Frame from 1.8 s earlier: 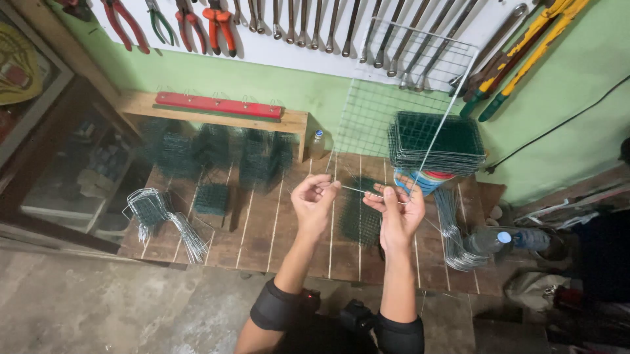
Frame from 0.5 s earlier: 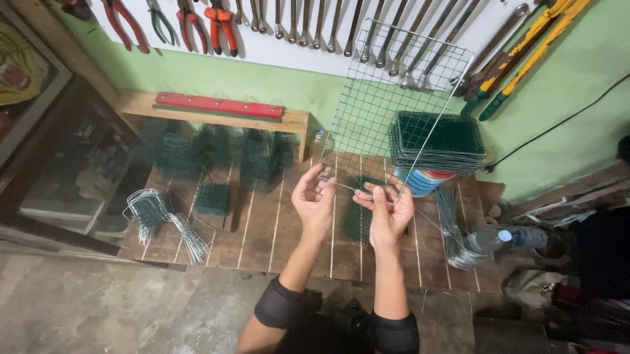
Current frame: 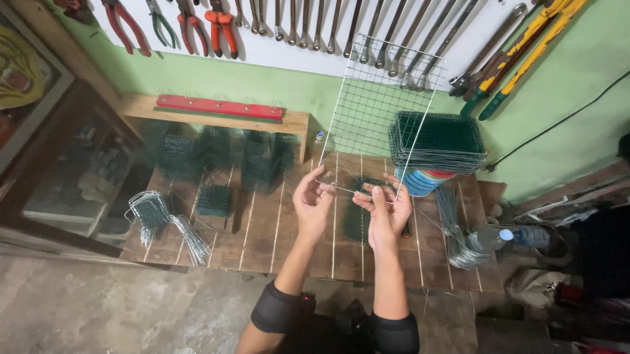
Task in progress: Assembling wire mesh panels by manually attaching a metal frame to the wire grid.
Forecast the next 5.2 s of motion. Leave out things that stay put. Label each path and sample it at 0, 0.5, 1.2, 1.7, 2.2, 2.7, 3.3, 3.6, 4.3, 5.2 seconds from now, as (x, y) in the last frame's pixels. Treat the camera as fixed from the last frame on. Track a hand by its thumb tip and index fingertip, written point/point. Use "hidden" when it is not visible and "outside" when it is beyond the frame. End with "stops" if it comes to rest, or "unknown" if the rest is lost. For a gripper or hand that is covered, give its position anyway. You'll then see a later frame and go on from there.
left hand: (331, 190)/(323, 168) (338, 193)/(334, 172) (338, 191)/(331, 177) (345, 196)/(331, 168) (342, 193)/(329, 171) (341, 193)/(329, 168) (344, 195)/(332, 165) (347, 199)/(339, 170) (346, 192)/(329, 165) (340, 191)/(326, 165)
right hand: (378, 188)/(386, 174) (375, 187)/(383, 174) (370, 188)/(377, 174) (372, 188)/(381, 173) (368, 190)/(376, 175) (368, 190)/(374, 179) (367, 191)/(374, 179) (369, 190)/(373, 178) (363, 190)/(369, 178) (363, 190)/(366, 179)

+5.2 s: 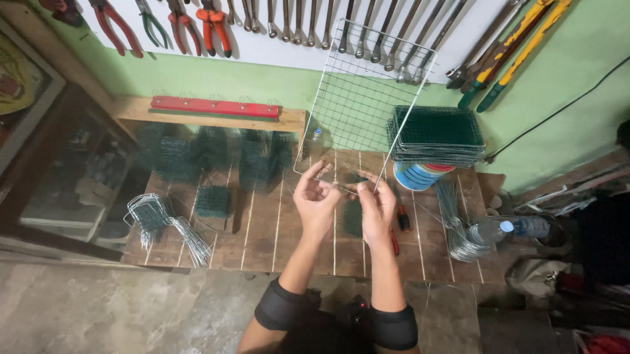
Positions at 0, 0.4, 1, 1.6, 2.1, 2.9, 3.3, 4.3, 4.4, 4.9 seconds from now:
green wire mesh panel with metal frame: (361, 110) (352, 121) (363, 108) (361, 108) (358, 111) (328, 124) (331, 103) (335, 111) (336, 112) (347, 123)
left hand: (337, 188)/(321, 162) (349, 198)/(339, 166) (343, 190)/(328, 166) (347, 192)/(340, 167) (345, 193)/(343, 172) (348, 191)/(340, 168) (354, 187)/(347, 171) (355, 191)/(352, 179) (356, 192)/(353, 181) (357, 199)/(356, 192)
right hand: (359, 186)/(362, 174) (367, 183)/(363, 173) (355, 189)/(352, 178) (360, 187)/(358, 178) (358, 189)/(358, 176) (366, 192)/(366, 185) (368, 190)/(387, 180) (369, 194)/(390, 177) (369, 193)/(390, 176) (369, 193)/(391, 192)

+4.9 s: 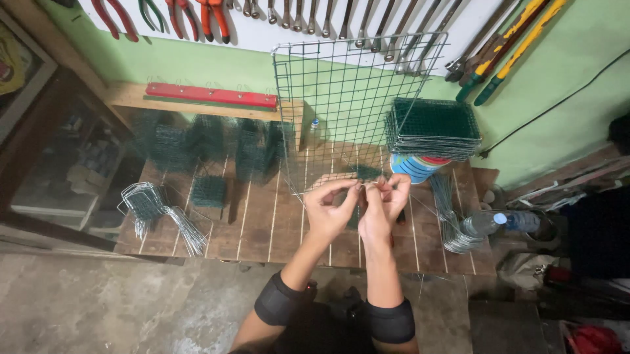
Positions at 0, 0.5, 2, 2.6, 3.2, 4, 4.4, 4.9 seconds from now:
green wire mesh panel with metal frame: (346, 111) (353, 124) (309, 97) (327, 114) (342, 109) (433, 141) (443, 150) (466, 147)
left hand: (356, 187)/(355, 180) (355, 192)/(357, 185) (347, 178)/(342, 166) (354, 186)/(354, 177) (351, 184)/(346, 160) (381, 192)/(383, 165) (389, 194)/(392, 180) (398, 188)/(403, 180)
right hand: (367, 182)/(389, 181) (369, 184)/(389, 184) (358, 179)/(388, 166) (364, 181)/(389, 176) (364, 184)/(378, 170) (429, 171)/(431, 156) (440, 175)/(439, 161) (451, 178)/(455, 161)

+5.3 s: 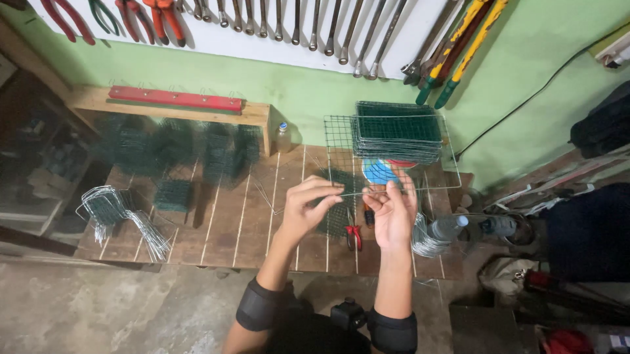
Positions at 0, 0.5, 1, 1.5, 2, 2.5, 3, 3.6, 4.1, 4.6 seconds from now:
green wire mesh panel with metal frame: (391, 154) (403, 145) (414, 148) (414, 155) (414, 156) (405, 157) (414, 158) (406, 158) (398, 155) (402, 160)
left hand: (339, 199)/(340, 189) (340, 191)/(338, 181) (334, 189)/(324, 172) (326, 183)/(326, 171) (340, 199)/(334, 178) (337, 199)/(334, 179) (337, 195)/(326, 179) (333, 190)/(328, 177) (337, 199)/(324, 172) (333, 191)/(323, 177)
right hand: (392, 183)/(393, 168) (394, 182)/(401, 163) (391, 187)/(404, 169) (385, 190)/(396, 174) (391, 191)/(404, 174) (391, 190)/(399, 174) (388, 197)/(403, 179) (382, 192)/(388, 178) (381, 189)/(386, 176) (372, 195)/(381, 181)

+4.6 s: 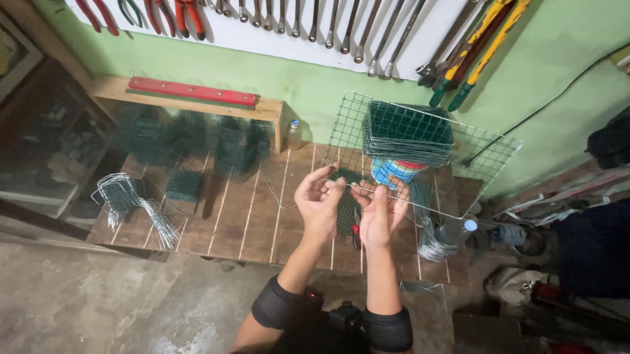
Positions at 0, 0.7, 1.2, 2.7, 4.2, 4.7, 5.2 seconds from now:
green wire mesh panel with metal frame: (413, 154) (410, 152) (414, 154) (336, 135) (328, 137) (323, 142) (307, 143)
left hand: (341, 183)/(332, 169) (349, 191)/(330, 160) (347, 183)/(332, 162) (297, 170)/(282, 146) (283, 175)/(268, 142) (287, 184)/(263, 140) (274, 181)/(200, 144)
right hand: (380, 189)/(390, 175) (388, 187)/(397, 174) (382, 189)/(393, 175) (321, 175)/(325, 169) (311, 175)/(317, 170) (315, 181)/(311, 183) (305, 187)/(301, 190)

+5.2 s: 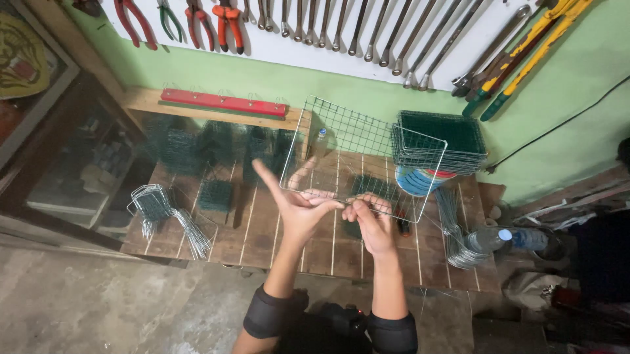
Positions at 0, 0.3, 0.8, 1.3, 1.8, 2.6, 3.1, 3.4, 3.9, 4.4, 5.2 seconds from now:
green wire mesh panel with metal frame: (363, 160) (365, 160) (361, 158) (357, 156) (365, 157) (367, 162) (363, 153) (375, 150) (380, 152) (394, 154) (415, 161)
left hand: (335, 199)/(260, 161) (339, 204)/(322, 168) (335, 198)/(314, 163) (341, 207)/(334, 176) (342, 197)/(338, 188) (343, 201)/(340, 192) (346, 191)/(341, 182) (353, 188)/(337, 171) (376, 199)/(369, 173) (386, 198)/(375, 180) (407, 209)/(400, 184)
right hand: (357, 202)/(352, 205) (353, 204)/(347, 205) (348, 200)/(344, 200) (362, 192)/(367, 178) (357, 195)/(362, 180) (364, 198)/(369, 182) (393, 195)/(401, 174) (394, 194)/(406, 173) (406, 195)/(415, 176) (412, 202)/(424, 183) (434, 207)/(446, 187)

